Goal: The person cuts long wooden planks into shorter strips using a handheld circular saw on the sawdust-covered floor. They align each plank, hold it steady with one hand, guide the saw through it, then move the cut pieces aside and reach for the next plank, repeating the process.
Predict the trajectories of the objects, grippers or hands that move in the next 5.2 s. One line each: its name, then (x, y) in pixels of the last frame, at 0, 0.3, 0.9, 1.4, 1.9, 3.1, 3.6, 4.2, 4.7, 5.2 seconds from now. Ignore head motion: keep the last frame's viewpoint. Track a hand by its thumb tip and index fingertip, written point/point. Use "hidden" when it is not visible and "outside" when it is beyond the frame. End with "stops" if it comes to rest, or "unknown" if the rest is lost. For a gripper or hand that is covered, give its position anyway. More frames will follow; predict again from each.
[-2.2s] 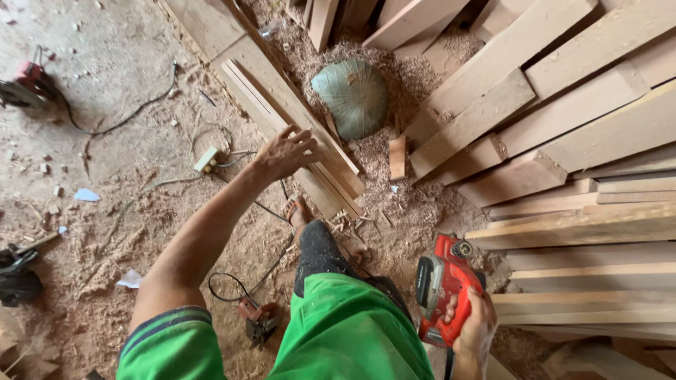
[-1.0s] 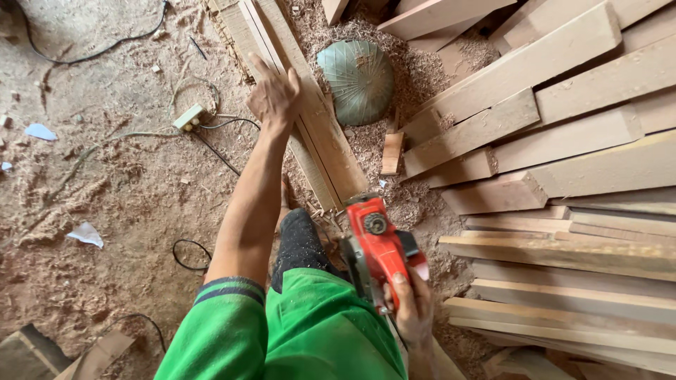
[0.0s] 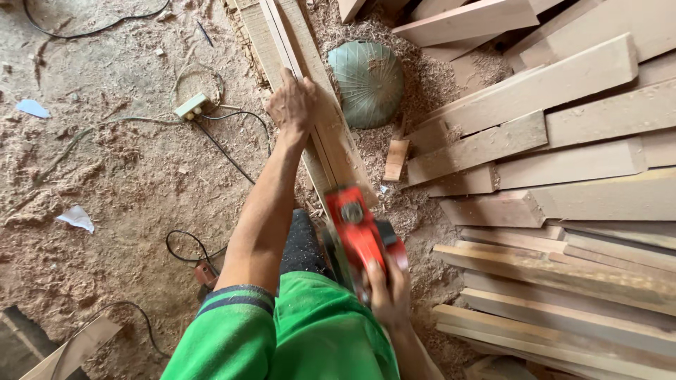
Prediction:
red electric hand planer: (359, 234) (356, 223) (365, 225) (442, 317) (436, 309) (359, 224) (448, 319) (438, 312) (436, 311) (429, 304)
bundle of thin wooden strips: (301, 100) (300, 99) (298, 100) (298, 106) (293, 108) (293, 94) (291, 107) (306, 111) (297, 115) (301, 118)
left hand: (305, 72)/(291, 76) (305, 74)/(290, 73) (300, 70)/(287, 72) (290, 70)/(279, 72) (284, 63)/(267, 67) (291, 77)/(274, 72) (280, 72)/(269, 72) (306, 84)/(280, 73) (282, 87)/(259, 62) (292, 88)/(286, 92)
right hand: (372, 263)/(365, 266) (368, 256)/(369, 246) (386, 262)/(374, 256) (462, 334)/(452, 327) (448, 328)/(437, 320) (369, 261)/(367, 249) (461, 332)/(453, 324) (454, 327)/(443, 320) (453, 322)/(445, 319) (446, 313)/(439, 308)

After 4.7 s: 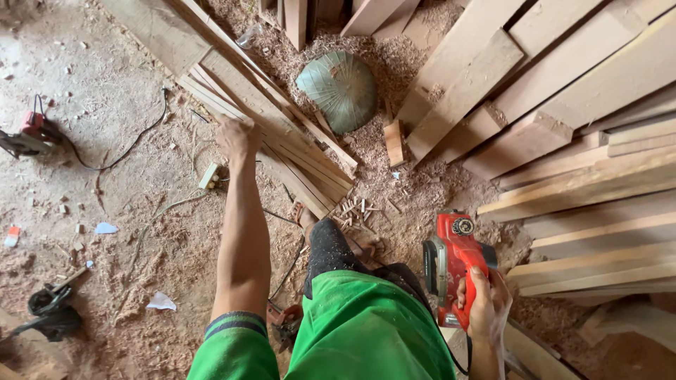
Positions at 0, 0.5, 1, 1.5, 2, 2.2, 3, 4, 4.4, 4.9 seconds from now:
red electric hand planer: (457, 266) (446, 261) (411, 249) (368, 248) (363, 244) (366, 247) (363, 243) (336, 208) (457, 269) (474, 282)
bundle of thin wooden strips: (259, 142) (266, 143) (267, 140) (271, 138) (276, 143) (280, 145) (279, 143) (267, 135) (266, 142) (261, 143)
left hand: (243, 127)/(218, 116) (253, 124)/(251, 129) (261, 117)/(245, 127) (259, 112)/(249, 118) (265, 115)/(253, 120) (266, 115)/(255, 120) (266, 114)/(254, 118) (263, 114)/(252, 119) (251, 114)/(247, 121) (238, 109)/(235, 120)
right hand: (477, 270)/(470, 271) (465, 264)/(459, 261) (427, 264)/(420, 265) (387, 275)/(384, 268) (384, 269)/(383, 272) (386, 272)/(388, 276) (384, 260)/(378, 257) (361, 228)/(356, 231) (478, 279)/(470, 279) (495, 293)/(482, 291)

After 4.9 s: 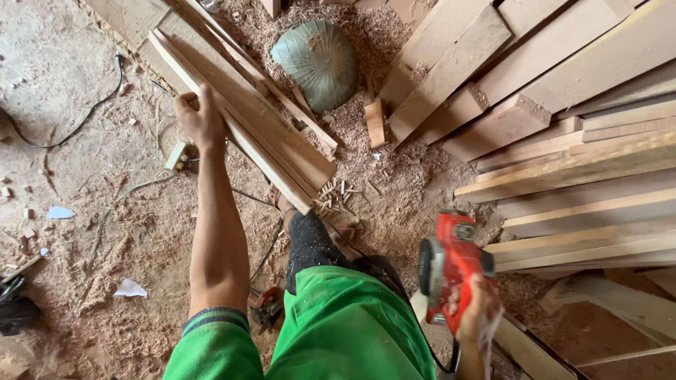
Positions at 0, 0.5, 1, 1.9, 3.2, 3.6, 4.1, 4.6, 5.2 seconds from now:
red electric hand planer: (454, 266) (359, 236) (312, 200) (466, 280) (408, 247) (415, 234) stops
bundle of thin wooden strips: (232, 121) (234, 121) (226, 112) (219, 121) (189, 157) (168, 162) (200, 132) (244, 127) (244, 122)
left hand: (204, 81)/(202, 94) (224, 92)/(210, 100) (225, 91)/(209, 96) (201, 91)/(193, 98) (178, 135)/(174, 127) (166, 132)/(150, 116) (214, 127)/(169, 110) (246, 144)/(256, 115) (247, 135)/(259, 118)
right hand: (474, 277)/(461, 275) (375, 264)/(369, 247) (333, 232)/(332, 214) (502, 289)/(493, 285) (412, 232)/(416, 233) (420, 224)/(426, 226) (362, 231)/(358, 226) (317, 212)/(324, 206) (322, 201)/(321, 203)

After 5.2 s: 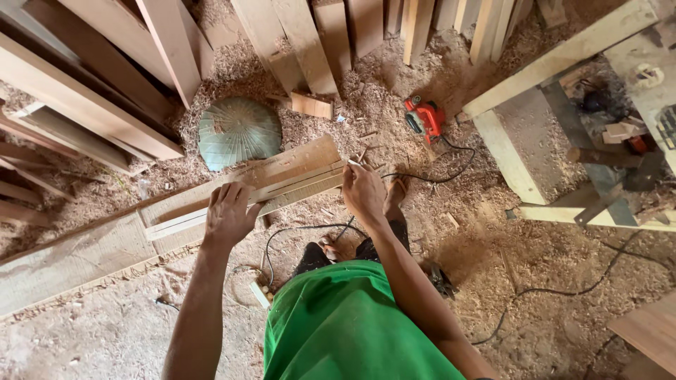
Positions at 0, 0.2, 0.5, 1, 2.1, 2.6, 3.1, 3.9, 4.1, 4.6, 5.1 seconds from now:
bundle of thin wooden strips: (248, 201) (248, 199) (249, 199) (287, 176) (267, 164) (269, 167) (270, 171) (274, 176) (276, 178) (279, 183) (271, 186)
dark red handheld circular saw: (439, 281) (439, 281) (439, 281) (439, 281) (439, 281) (434, 281) (442, 301) (416, 237) (380, 213) (350, 202) (348, 202)
left hand: (261, 206)/(251, 189) (261, 205)/(253, 188) (260, 201)/(256, 187) (297, 175)/(293, 160) (266, 172)/(254, 159) unknown
right hand: (345, 166)/(347, 170) (345, 163)/(347, 163) (344, 162)/(345, 161) (391, 134)/(395, 126) (435, 302)/(431, 305) (401, 267)/(405, 267) (415, 303)/(413, 286) (422, 277)/(427, 256) (380, 249)/(390, 218) (327, 239)/(338, 213) (310, 241)/(323, 211)

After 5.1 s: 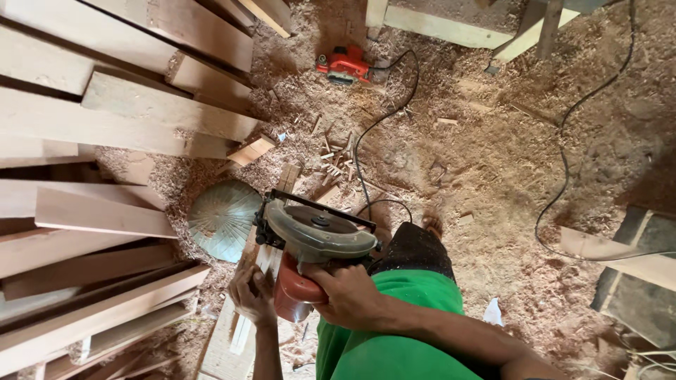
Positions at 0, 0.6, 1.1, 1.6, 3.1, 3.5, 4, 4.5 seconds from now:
bundle of thin wooden strips: (262, 264) (260, 265) (255, 276) (265, 277) (264, 263) (273, 235) (272, 248) (272, 246)
dark red handheld circular saw: (312, 248) (301, 244) (302, 238) (479, 192) (426, 206) (350, 230) (323, 249) (320, 246)
left hand: (255, 271)/(252, 270) (259, 271)/(255, 271) (260, 264)/(254, 265) (271, 267)/(257, 259) (262, 280)/(251, 273) (274, 253)/(262, 246) (275, 258)/(259, 251) (275, 263)/(259, 254)
right hand: (314, 300)/(302, 270) (307, 297)/(295, 271) (306, 277)/(294, 255) (469, 241)/(457, 211) (434, 245)/(422, 216) (360, 263)/(356, 247) (322, 286)/(314, 264) (319, 292)/(309, 264)

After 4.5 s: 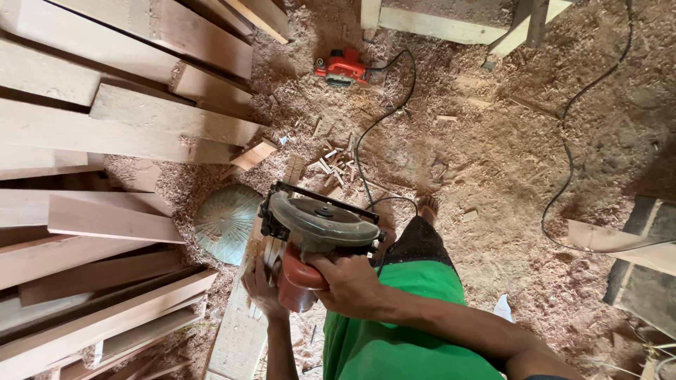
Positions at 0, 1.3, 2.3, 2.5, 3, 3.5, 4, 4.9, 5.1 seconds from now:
bundle of thin wooden strips: (272, 245) (264, 254) (264, 254) (264, 254) (256, 263) (239, 298) (266, 255) (257, 240) (266, 240)
dark red handheld circular saw: (315, 241) (445, 176) (488, 180) (484, 192) (520, 198) (466, 186) (452, 179) hidden hidden
left hand: (276, 261)/(261, 253) (308, 244)/(271, 234) (474, 218)/(487, 174) (352, 219)/(356, 227) (258, 285)/(254, 283) (249, 319)/(243, 317) (272, 265)/(261, 260) (271, 224)/(253, 226) (290, 224)/(278, 220)
right hand: (317, 286)/(306, 259) (446, 231)/(418, 210) (493, 230)/(477, 217) (480, 220)/(460, 210) (491, 192)/(487, 188) (438, 194)/(437, 189) (424, 203)/(423, 202) (414, 202)/(415, 201) (397, 199)/(399, 197)

